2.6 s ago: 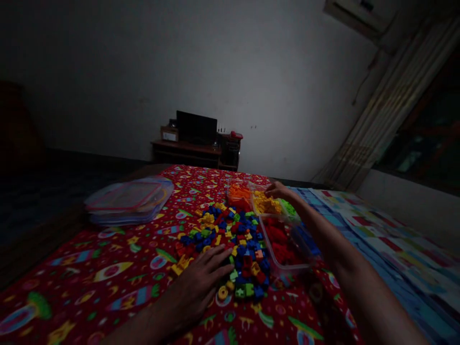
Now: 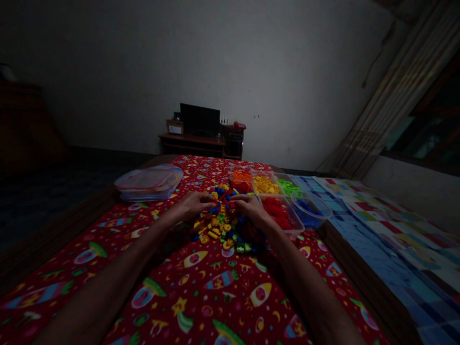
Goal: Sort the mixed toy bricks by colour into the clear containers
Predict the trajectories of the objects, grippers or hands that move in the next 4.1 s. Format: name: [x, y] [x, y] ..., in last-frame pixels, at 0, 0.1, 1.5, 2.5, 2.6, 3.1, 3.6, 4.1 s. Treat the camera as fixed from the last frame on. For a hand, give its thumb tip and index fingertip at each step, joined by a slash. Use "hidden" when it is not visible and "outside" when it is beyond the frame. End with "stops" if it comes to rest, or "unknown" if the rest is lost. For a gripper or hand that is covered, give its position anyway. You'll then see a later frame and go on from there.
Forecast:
left hand: [216, 206]/[216, 206] [222, 204]/[222, 202] [216, 213]/[221, 209] [213, 212]/[220, 205] [211, 211]/[218, 202] [227, 206]/[226, 193] [207, 220]/[209, 221] [206, 219]/[207, 222]
right hand: [235, 203]/[227, 201] [236, 201]/[228, 199] [247, 222]/[244, 221] [241, 213]/[238, 214] [241, 212]/[239, 213] [232, 209]/[225, 204] [272, 196]/[269, 200] [242, 205]/[241, 209]

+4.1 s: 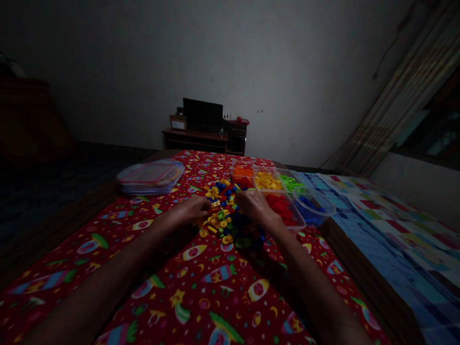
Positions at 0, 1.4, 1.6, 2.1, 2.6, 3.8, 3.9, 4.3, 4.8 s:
left hand: [206, 213]/[207, 217] [207, 207]/[208, 209] [205, 210]/[208, 209] [204, 213]/[210, 210] [202, 204]/[205, 201] [225, 204]/[220, 184] [226, 202]/[222, 185] [205, 195]/[208, 186] [199, 198]/[204, 195]
right hand: [242, 200]/[241, 204] [267, 190]/[267, 189] [270, 189]/[270, 188] [218, 222]/[214, 218] [232, 216]/[227, 218] [222, 211]/[214, 205] [225, 210]/[219, 207] [244, 192]/[247, 197] [302, 186]/[304, 193]

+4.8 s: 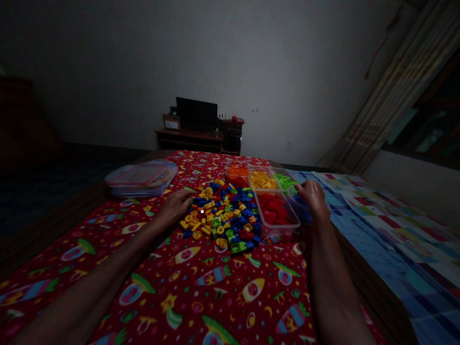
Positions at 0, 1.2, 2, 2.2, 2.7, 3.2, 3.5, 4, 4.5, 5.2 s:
left hand: [192, 199]/[198, 196] [213, 206]/[215, 193] [215, 208]/[218, 194] [213, 209]/[217, 193] [220, 209]/[222, 201] [217, 208]/[218, 205] [220, 207]/[219, 207] [220, 207]/[220, 209] [210, 205]/[213, 198] [198, 199]/[202, 196]
right hand: [296, 185]/[299, 192] [236, 209]/[229, 206] [236, 207]/[234, 200] [237, 204]/[234, 201] [225, 208]/[221, 204] [254, 193]/[253, 194] [255, 190]/[252, 191] [237, 196]/[236, 191] [292, 182]/[294, 181] [230, 221]/[223, 220]

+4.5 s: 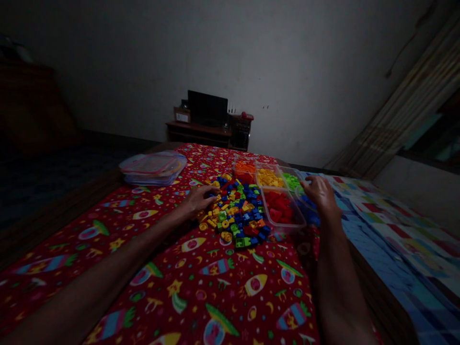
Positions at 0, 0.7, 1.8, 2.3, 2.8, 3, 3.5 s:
left hand: [217, 198]/[220, 192] [206, 192]/[209, 189] [215, 201]/[218, 199] [220, 202]/[221, 198] [219, 204]/[223, 200] [220, 204]/[223, 200] [218, 200]/[220, 196]
right hand: [301, 182]/[302, 181] [236, 216]/[229, 214] [239, 220]/[233, 222] [238, 212]/[228, 210] [241, 214]/[234, 213] [239, 212]/[236, 210] [307, 183]/[308, 179]

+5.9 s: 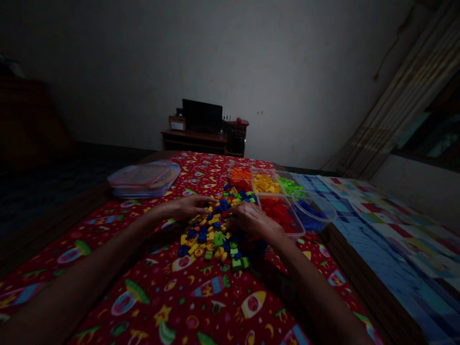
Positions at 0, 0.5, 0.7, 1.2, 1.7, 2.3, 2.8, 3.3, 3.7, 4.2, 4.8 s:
yellow toy brick: hidden hidden hidden hidden [224, 199] [254, 194] [266, 184] [263, 174] hidden hidden hidden
left hand: [211, 212]/[218, 204] [207, 210]/[216, 199] [202, 223]/[212, 210] [207, 215]/[217, 206] [214, 200]/[219, 191] [212, 199]/[215, 201] [208, 199]/[213, 201] [206, 197]/[211, 200] [201, 207]/[208, 205] [196, 217]/[204, 216] [205, 206]/[214, 193]
right hand: [231, 221]/[233, 220] [237, 216]/[234, 219] [230, 216]/[229, 222] [218, 217]/[215, 214] [223, 210]/[218, 203] [254, 189]/[256, 193] [266, 190]/[262, 184] [265, 175]/[260, 173] [255, 178]/[250, 178] [222, 212]/[218, 214] [214, 216]/[209, 204]

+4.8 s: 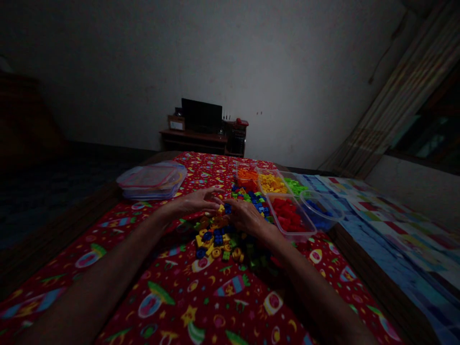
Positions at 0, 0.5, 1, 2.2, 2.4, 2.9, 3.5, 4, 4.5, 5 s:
yellow toy brick: [222, 207] [266, 178] hidden hidden hidden hidden hidden hidden hidden hidden
yellow toy brick: hidden hidden hidden [222, 207] [227, 208] [273, 173] hidden hidden hidden hidden
left hand: [220, 207]/[226, 193] [205, 209]/[207, 207] [207, 223]/[209, 223] [220, 207]/[222, 209] [226, 206]/[223, 212] [222, 199]/[218, 202] [216, 224]/[220, 221] [231, 209]/[222, 219] [223, 202]/[223, 200] [220, 206]/[226, 198]
right hand: [228, 217]/[222, 205] [267, 182]/[267, 181] [245, 196]/[244, 202] [228, 215]/[225, 205] [227, 216]/[225, 206] [271, 178]/[270, 176] [232, 223]/[227, 220] [232, 218]/[226, 208] [273, 176]/[272, 177] [250, 190]/[248, 194]

